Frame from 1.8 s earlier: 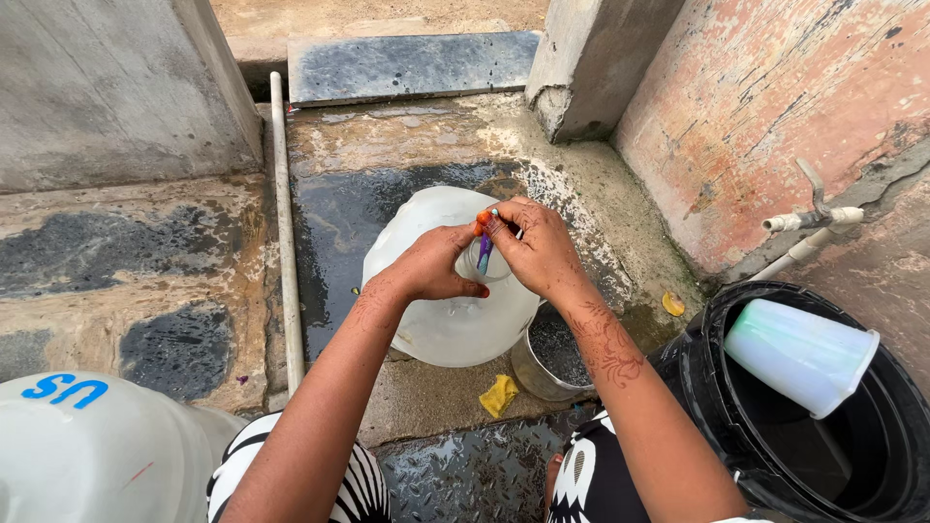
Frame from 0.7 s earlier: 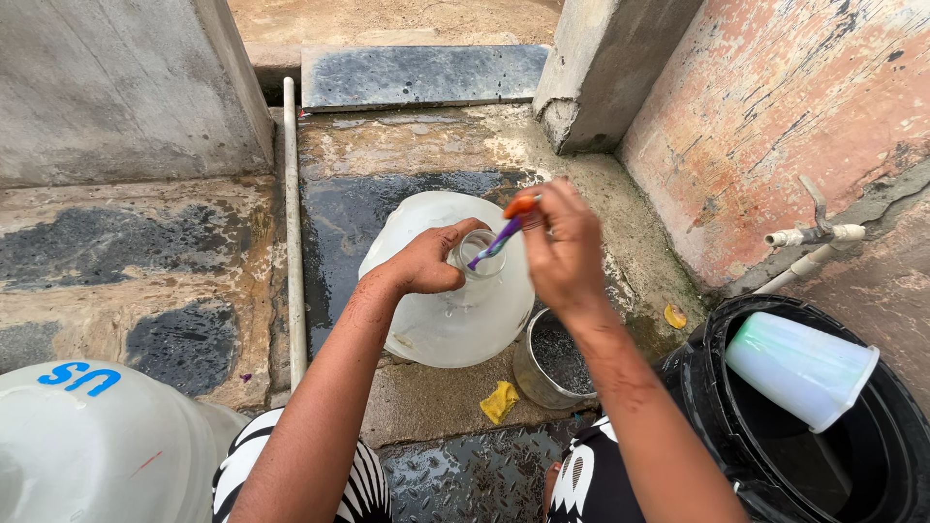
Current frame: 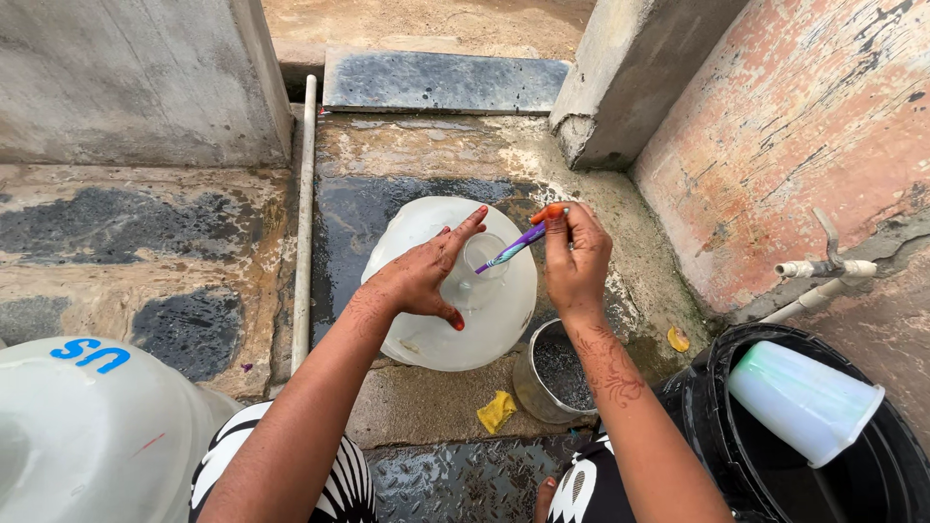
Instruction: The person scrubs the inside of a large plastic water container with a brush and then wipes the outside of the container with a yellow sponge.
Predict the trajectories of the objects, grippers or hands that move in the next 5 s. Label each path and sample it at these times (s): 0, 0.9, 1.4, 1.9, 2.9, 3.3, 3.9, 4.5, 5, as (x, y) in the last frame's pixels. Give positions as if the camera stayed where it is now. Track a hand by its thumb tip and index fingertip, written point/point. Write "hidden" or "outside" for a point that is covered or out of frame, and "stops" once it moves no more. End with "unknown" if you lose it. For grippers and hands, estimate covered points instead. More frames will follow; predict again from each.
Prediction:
purple toothbrush: (513, 248) (508, 255) (516, 244) (529, 238) (513, 243) (495, 249) (502, 272) (504, 253) (494, 253)
left hand: (458, 333)/(482, 204) (474, 298)/(491, 239) (467, 295)/(484, 239) (464, 297)/(490, 242) (492, 285)/(490, 231) (482, 299)/(495, 239) (481, 309)/(503, 265) (468, 286)/(507, 239) (468, 281)/(502, 229)
right hand: (553, 205)/(538, 221) (529, 229)/(517, 239) (539, 205)/(528, 218) (569, 198)/(552, 213) (532, 212)/(522, 223) (523, 223)/(509, 228) (507, 243)/(507, 239) (527, 210)/(519, 228) (515, 219)/(507, 229)

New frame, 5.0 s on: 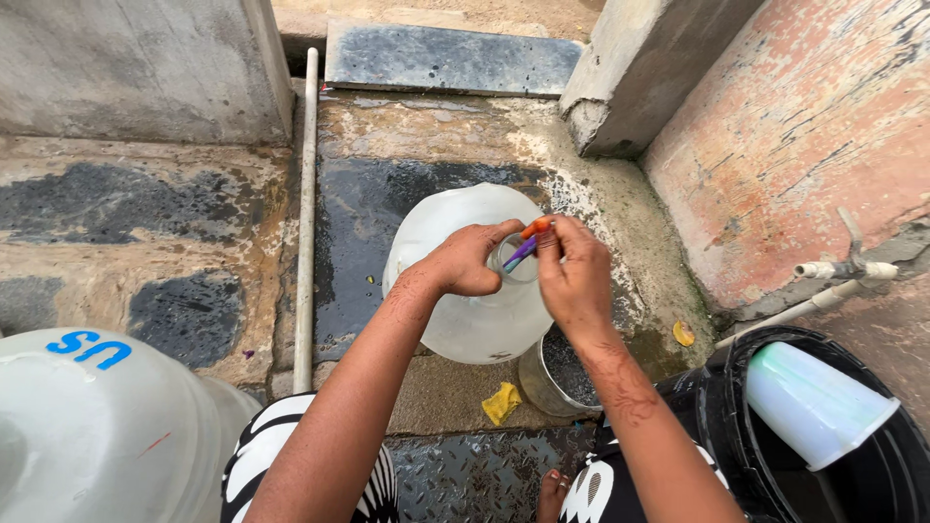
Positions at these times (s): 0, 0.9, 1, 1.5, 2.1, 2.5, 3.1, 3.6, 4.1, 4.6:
purple toothbrush: (520, 254) (564, 252) (544, 246) (555, 251) (541, 251) (532, 251) (529, 249) (541, 245) (518, 254) (509, 254)
left hand: (487, 279)/(524, 225) (481, 276)/(521, 232) (481, 277)/(521, 233) (484, 278)/(521, 234) (486, 279)/(524, 235) (497, 281)/(521, 208) (509, 291)/(526, 219) (488, 294)/(515, 232) (475, 280)/(507, 231) (473, 272)/(508, 225)
right hand: (546, 219)/(535, 229) (604, 221)/(583, 229) (578, 212)/(558, 221) (596, 218)/(575, 226) (565, 215)/(553, 229) (546, 224)/(541, 223) (540, 224)/(532, 231) (574, 203)/(561, 215) (536, 219)/(529, 231) (527, 228)/(519, 232)

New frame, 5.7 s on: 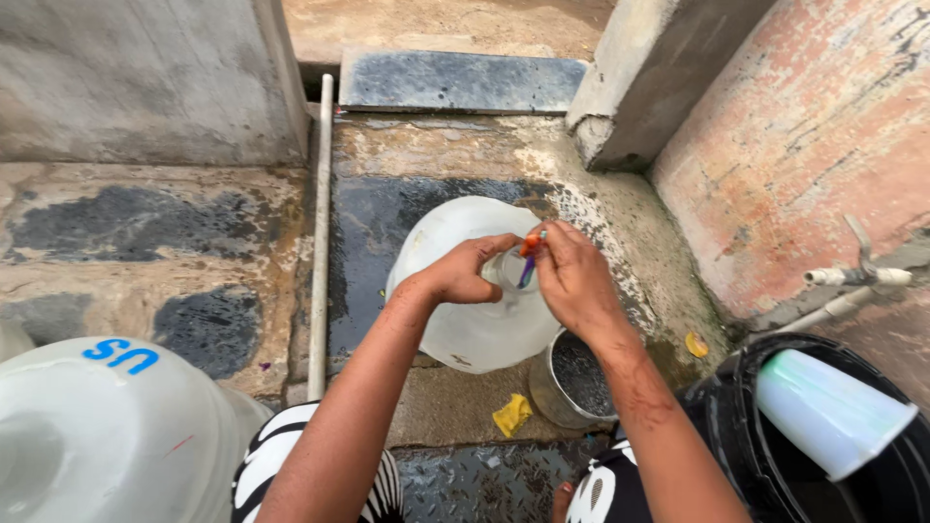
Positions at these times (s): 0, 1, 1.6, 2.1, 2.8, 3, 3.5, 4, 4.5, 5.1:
purple toothbrush: (527, 269) (523, 249) (525, 261) (537, 269) (542, 276) (543, 267) (544, 256) (524, 269) stops
left hand: (497, 295)/(526, 239) (530, 283)/(510, 220) (517, 308)/(533, 230) (507, 293)/(543, 239) (511, 298)/(552, 254) (512, 296)/(553, 244) (506, 292)/(549, 248) (501, 290)/(542, 252) (496, 293)/(540, 243) (496, 290)/(538, 240)
right hand: (540, 244)/(535, 246) (539, 227)/(532, 230) (535, 237)/(529, 246) (548, 239)/(546, 246) (550, 238)/(549, 244) (556, 224)/(554, 244) (565, 217)/(555, 237) (535, 235)/(535, 249) (534, 239)/(534, 246) (545, 227)/(542, 240)

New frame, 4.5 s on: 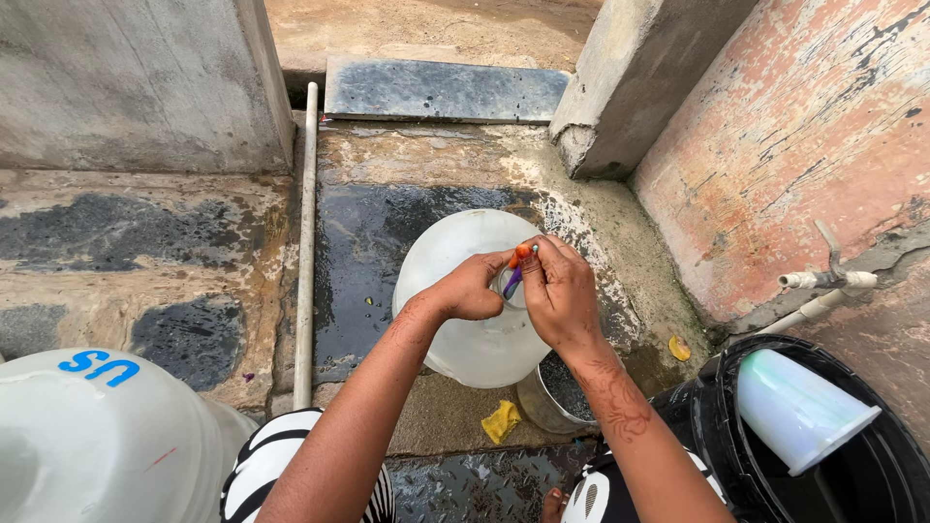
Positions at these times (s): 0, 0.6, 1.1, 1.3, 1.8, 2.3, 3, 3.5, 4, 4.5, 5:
purple toothbrush: (514, 279) (520, 277) (525, 277) (548, 271) (527, 272) (531, 282) (527, 274) (518, 277) (533, 269) (557, 264) (551, 272)
left hand: (486, 302)/(529, 252) (486, 299)/(527, 249) (483, 300)/(524, 249) (492, 297)/(528, 263) (482, 299)/(529, 264) (492, 306)/(531, 252) (525, 302)/(517, 243) (505, 320)/(523, 251) (482, 303)/(528, 260) (484, 297)/(529, 260) (485, 294)/(528, 257)
right hand: (524, 249)/(524, 255) (535, 237)/(531, 249) (540, 247)/(537, 253) (588, 239)/(570, 253) (548, 228)/(538, 249) (546, 250)/(539, 252) (539, 251)/(535, 248) (532, 250)/(529, 251) (555, 237)/(544, 255) (602, 233)/(583, 249) (587, 251)/(572, 259)

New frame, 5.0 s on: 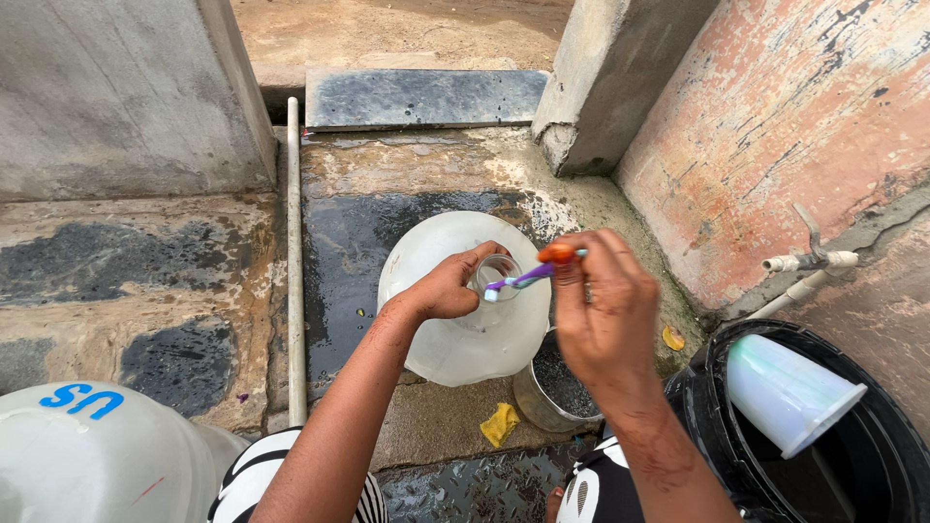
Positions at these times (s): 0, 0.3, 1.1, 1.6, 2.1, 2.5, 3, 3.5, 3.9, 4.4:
purple toothbrush: (529, 276) (508, 275) (529, 281) (534, 285) (531, 277) (512, 281) (509, 283) (495, 274) (515, 261) (511, 258)
left hand: (471, 299)/(512, 260) (466, 298)/(505, 246) (476, 302)/(519, 262) (473, 304)/(521, 269) (475, 300)/(518, 259) (474, 303)/(515, 246) (477, 306)/(515, 262) (480, 310)/(507, 276) (519, 310)/(493, 238) (497, 310)/(502, 236)
right hand: (563, 254)/(549, 262) (524, 244)/(520, 248) (558, 261)/(550, 269) (567, 270)/(561, 271) (556, 256)/(546, 269) (524, 253)/(518, 250) (511, 258)/(513, 260) (509, 274)/(502, 256) (534, 221)/(525, 243) (530, 224)/(522, 245)

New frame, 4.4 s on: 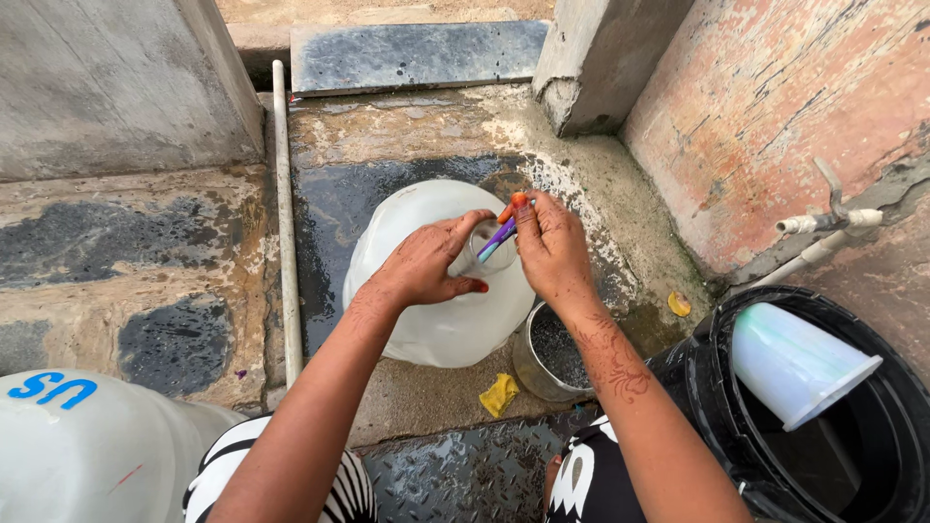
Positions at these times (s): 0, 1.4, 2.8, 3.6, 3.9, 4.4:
large translucent plastic water jug: (440, 275) (426, 284) (433, 286) (432, 290) (425, 289) (419, 293)
purple toothbrush: (497, 238) (498, 239) (490, 259) (487, 261) (489, 254) (488, 241)
left hand: (485, 293)/(489, 214) (469, 307)/(482, 229) (472, 321)/(485, 242) (492, 307)/(488, 236) (483, 302)/(483, 242) (484, 294)/(479, 237)
right hand: (516, 201)/(509, 224) (528, 195)/(508, 221) (488, 217)/(495, 240) (489, 216)/(498, 230) (497, 221)/(493, 236) (493, 216)/(489, 225)

